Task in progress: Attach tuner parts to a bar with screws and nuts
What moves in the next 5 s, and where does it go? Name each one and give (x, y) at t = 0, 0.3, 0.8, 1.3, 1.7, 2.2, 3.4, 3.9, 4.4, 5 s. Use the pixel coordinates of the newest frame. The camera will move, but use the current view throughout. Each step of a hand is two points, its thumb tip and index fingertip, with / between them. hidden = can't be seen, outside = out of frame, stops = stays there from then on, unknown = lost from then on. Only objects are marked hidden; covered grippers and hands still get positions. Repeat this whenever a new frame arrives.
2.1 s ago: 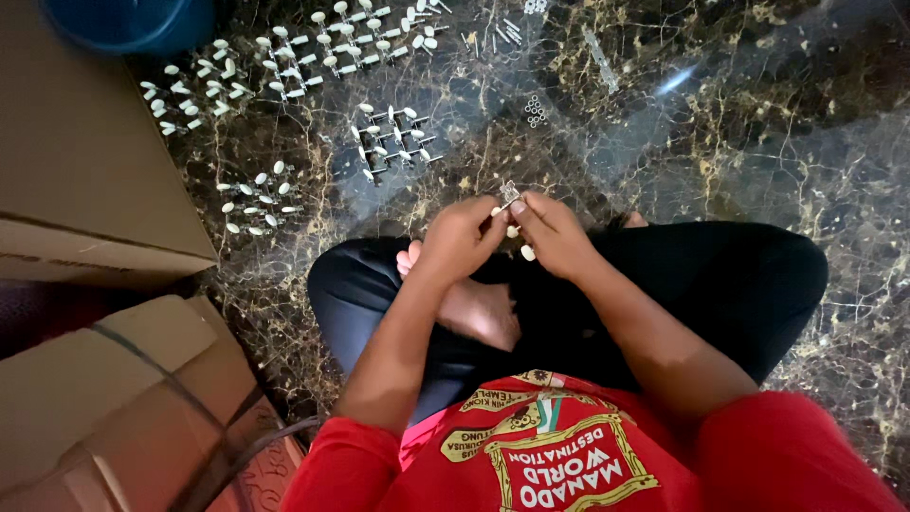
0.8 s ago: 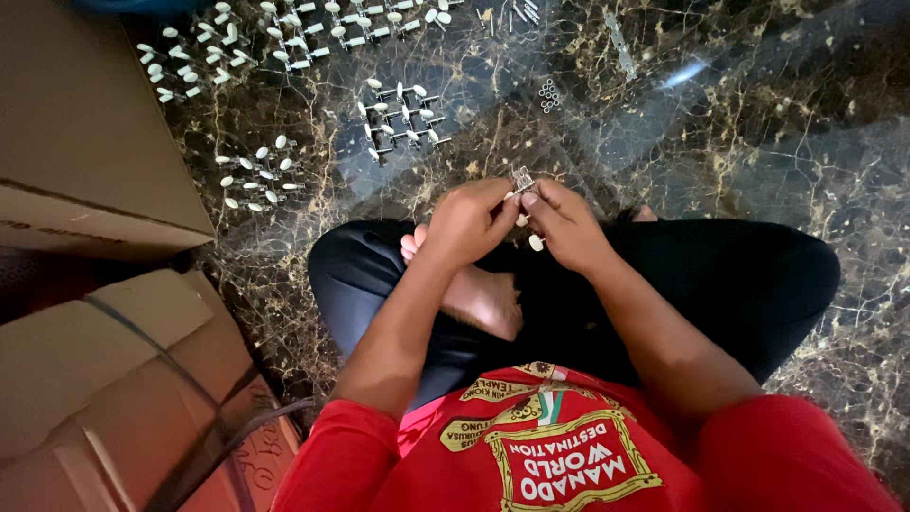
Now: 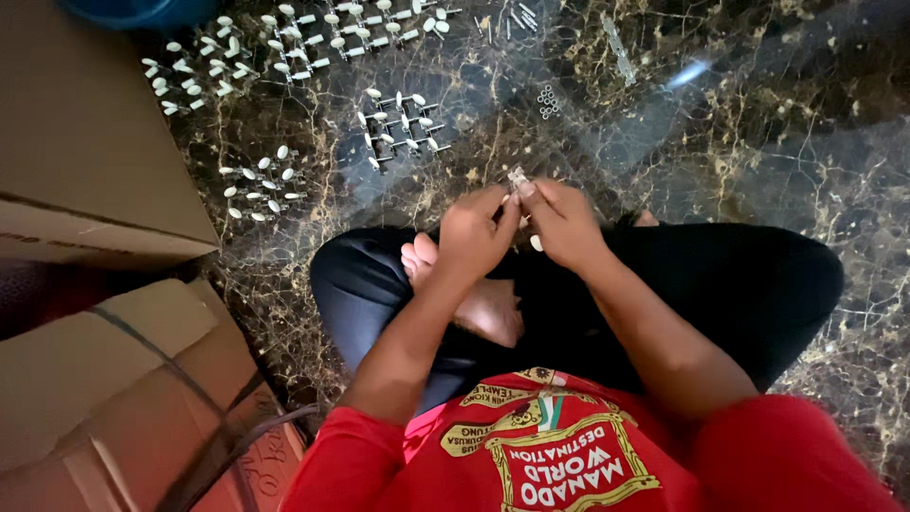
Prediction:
metal tuner bar with white-knobbed pegs: (528, 199) (532, 203) (537, 204) (562, 188) (576, 169) (551, 161) (575, 159) (583, 174) (581, 179) (583, 184)
tuning peg with cream oval knob: (508, 198) (513, 200) (519, 200) (526, 198) (485, 107) (479, 103) stops
tuning peg with white knob: hidden hidden hidden hidden hidden hidden (574, 146) (572, 160) (578, 166) (586, 173)
left hand: (513, 194)/(503, 216) (519, 198)/(506, 222) (528, 202)/(519, 213) (528, 205)/(523, 214) (469, 122)/(462, 130) (437, 64)/(439, 64) (578, 155)/(568, 150) (578, 170)/(558, 164) (580, 176)/(550, 183) (594, 189)/(554, 199)
right hand: (521, 187)/(519, 215) (530, 190)/(529, 220) (539, 193)/(537, 225) (563, 180)/(552, 204) (571, 164)/(563, 180) (544, 156)/(555, 178) (578, 140)/(561, 145) (587, 152)/(565, 180) (581, 157)/(570, 190) (590, 166)/(571, 198)

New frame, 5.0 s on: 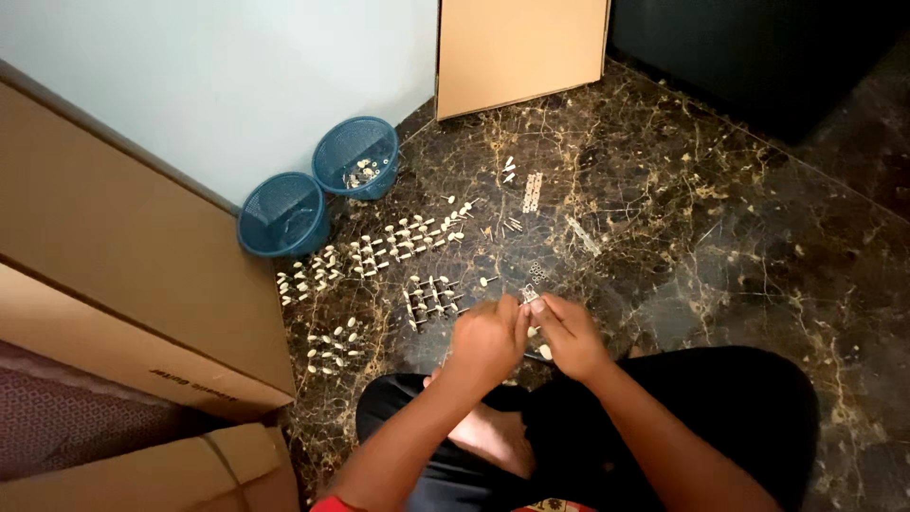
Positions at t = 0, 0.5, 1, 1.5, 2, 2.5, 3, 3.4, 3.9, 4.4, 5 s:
metal tuner bar with white-knobbed pegs: (536, 314) (511, 336) (502, 329) (486, 316) (494, 317) (491, 316) (489, 317) stops
tuning peg with white knob: (523, 302) (501, 321) (485, 312) (466, 303) (474, 301) (470, 301) (468, 303) (466, 302) (462, 305) (456, 304) (464, 306)
left hand: (528, 310)/(509, 321) (515, 338)/(504, 312) (495, 324)/(502, 323) (484, 322)/(484, 312) (500, 321)/(497, 313) (487, 320)/(487, 311) (486, 323)/(485, 314) (485, 322)/(484, 312) (482, 322)/(482, 313) (477, 321)/(474, 314) (483, 325)/(483, 315)
right hand: (536, 301)/(531, 325) (511, 322)/(500, 335) (550, 272)/(548, 273) (542, 272)/(547, 278) (542, 277)/(547, 282) (546, 273)/(553, 289) (551, 285)/(551, 281) (545, 284)/(545, 289) (587, 258)/(585, 254) (544, 292)/(544, 288) (534, 286)/(537, 287)

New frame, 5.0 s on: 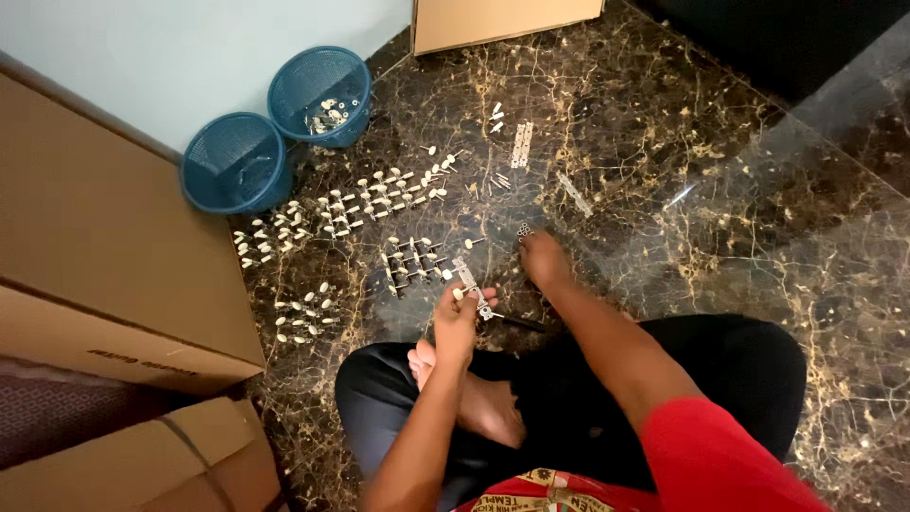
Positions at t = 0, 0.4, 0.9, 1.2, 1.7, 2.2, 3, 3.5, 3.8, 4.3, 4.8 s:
metal tuner bar with white-knobbed pegs: (472, 287) (472, 288) (470, 286) (469, 286) (470, 286) (477, 289) (489, 291) (485, 295) (485, 296) (487, 299) (492, 301)
tuning peg with white knob: (451, 273) (449, 273) (447, 272) (447, 272) (449, 271) (457, 272) (471, 274) (471, 276) (472, 277) stops
small round metal nut: hidden hidden hidden (518, 246) (517, 244) (504, 233) (497, 272) (486, 281) stops
left hand: (472, 294)/(471, 283) (471, 294)/(469, 284) (467, 292)/(466, 282) (467, 291)/(467, 282) (470, 291)/(467, 282) (473, 290)/(473, 283) (471, 290)/(483, 287) (468, 290)/(480, 296) (484, 293)/(487, 293) stops
right hand: (521, 249)/(524, 249) (524, 246)/(530, 247) (516, 253)/(515, 255) (521, 253)/(520, 247) (518, 244)/(516, 242) (510, 233)/(505, 231) (501, 270)/(499, 264) (487, 286)/(482, 281) (489, 281)/(496, 272) stops

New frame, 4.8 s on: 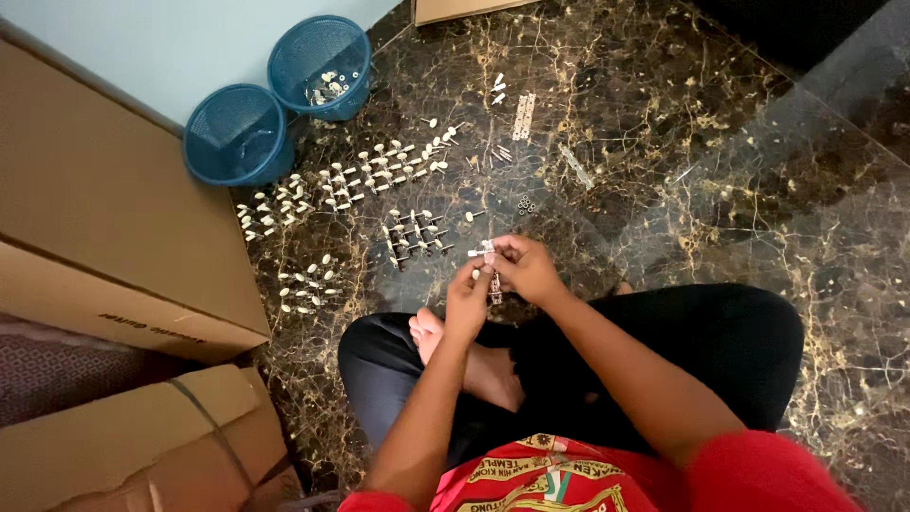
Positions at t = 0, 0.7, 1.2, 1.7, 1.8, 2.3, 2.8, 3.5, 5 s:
small metal screw post: hidden hidden hidden hidden hidden hidden (478, 167) (487, 172) (488, 259)
right hand: (492, 256)/(492, 245) (491, 262)/(494, 249) (498, 224)/(496, 216) (476, 217)/(480, 218) (479, 217)/(480, 216) (482, 226)/(486, 227) (476, 173)/(479, 173) (482, 177)/(484, 172) (488, 254)/(490, 256)

